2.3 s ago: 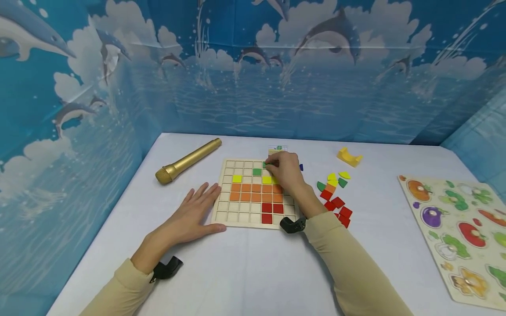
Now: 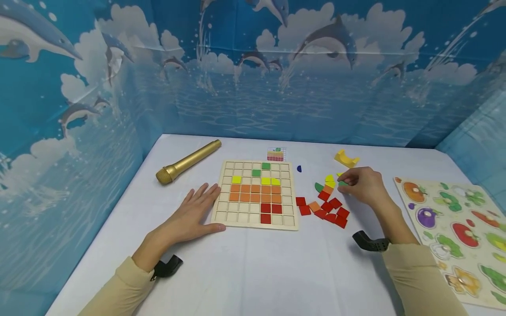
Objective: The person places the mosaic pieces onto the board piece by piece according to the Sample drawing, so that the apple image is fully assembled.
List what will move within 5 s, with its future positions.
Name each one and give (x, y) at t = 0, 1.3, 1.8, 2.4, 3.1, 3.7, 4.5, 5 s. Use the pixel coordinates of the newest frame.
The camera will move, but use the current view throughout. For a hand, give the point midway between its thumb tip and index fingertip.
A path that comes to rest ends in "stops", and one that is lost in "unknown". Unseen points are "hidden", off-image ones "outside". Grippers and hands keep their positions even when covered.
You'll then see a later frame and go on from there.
green rounded mosaic tile: (342, 184) (291, 170) (263, 165) (257, 166) stops
right hand: (346, 185) (299, 167) (272, 160) (265, 163) (277, 166) (312, 175) (320, 187) (324, 189)

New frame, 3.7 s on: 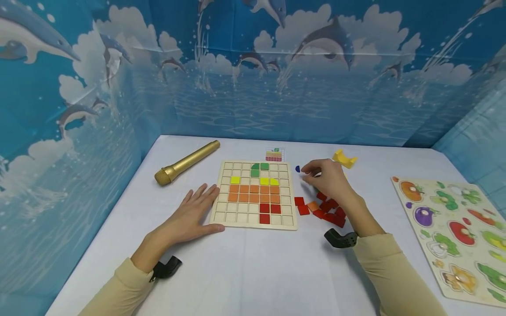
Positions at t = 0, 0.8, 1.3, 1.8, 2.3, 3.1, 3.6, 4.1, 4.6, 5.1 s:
green rounded mosaic tile: (318, 185) (321, 182) (317, 187) (312, 186) (287, 175) (264, 172) stops
right hand: (310, 175) (318, 187) (322, 189) (317, 188) (292, 177) (272, 174) (279, 171) (313, 171) (337, 178) (335, 182)

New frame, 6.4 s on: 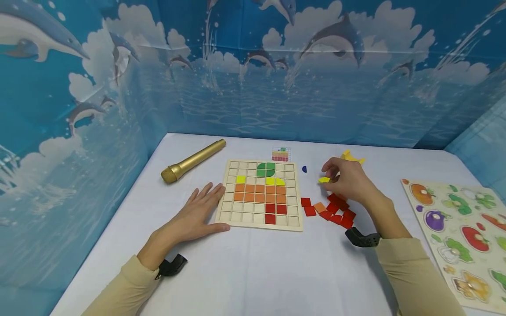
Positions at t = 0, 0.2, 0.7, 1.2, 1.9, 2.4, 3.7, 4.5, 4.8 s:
yellow rounded mosaic tile: (324, 180) (309, 177) (274, 177) (262, 181) stops
yellow rounded mosaic tile: (333, 179) (333, 179) (333, 179) (333, 179) (333, 179) hidden (327, 180) (290, 176) (265, 175)
right hand: (329, 180) (314, 179) (281, 180) (269, 181) (275, 178) (309, 174) (334, 183) (298, 178) (274, 178)

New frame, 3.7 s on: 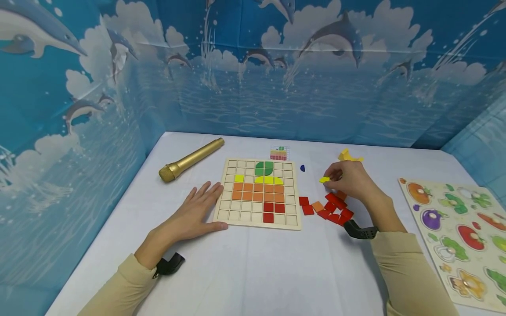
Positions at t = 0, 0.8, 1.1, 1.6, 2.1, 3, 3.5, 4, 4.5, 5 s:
yellow rounded mosaic tile: (325, 179) (288, 175) (264, 174) (237, 175) (230, 178) stops
yellow rounded mosaic tile: (348, 176) (348, 176) (348, 176) (348, 176) (348, 176) (348, 176) (348, 176) (346, 174) (345, 173) (330, 175)
right hand: (333, 182) (297, 177) (273, 177) (246, 176) (238, 179) (272, 173) (311, 169) (339, 168) (349, 174) (336, 176)

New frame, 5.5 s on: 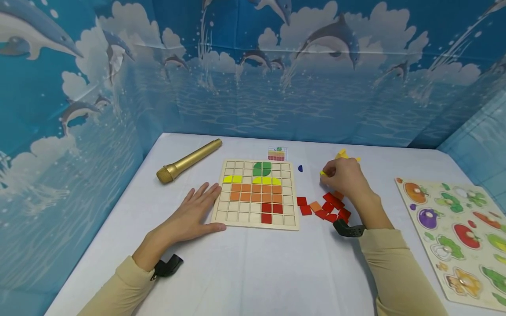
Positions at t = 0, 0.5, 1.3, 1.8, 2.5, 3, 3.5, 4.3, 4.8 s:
yellow rounded mosaic tile: (323, 174) (326, 171) (274, 171) (249, 177) stops
right hand: (330, 176) (333, 171) (283, 168) (258, 175) (255, 177) (279, 180) (315, 197) (321, 204) (317, 202)

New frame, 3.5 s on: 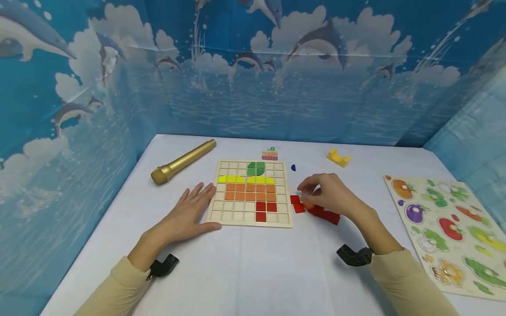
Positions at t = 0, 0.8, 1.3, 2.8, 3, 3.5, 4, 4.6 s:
orange square mosaic tile: (308, 205) (308, 201) (306, 197) (223, 188) stops
right hand: (307, 195) (313, 202) (310, 200) (228, 188) (227, 189) (232, 188) (268, 185) (323, 184)

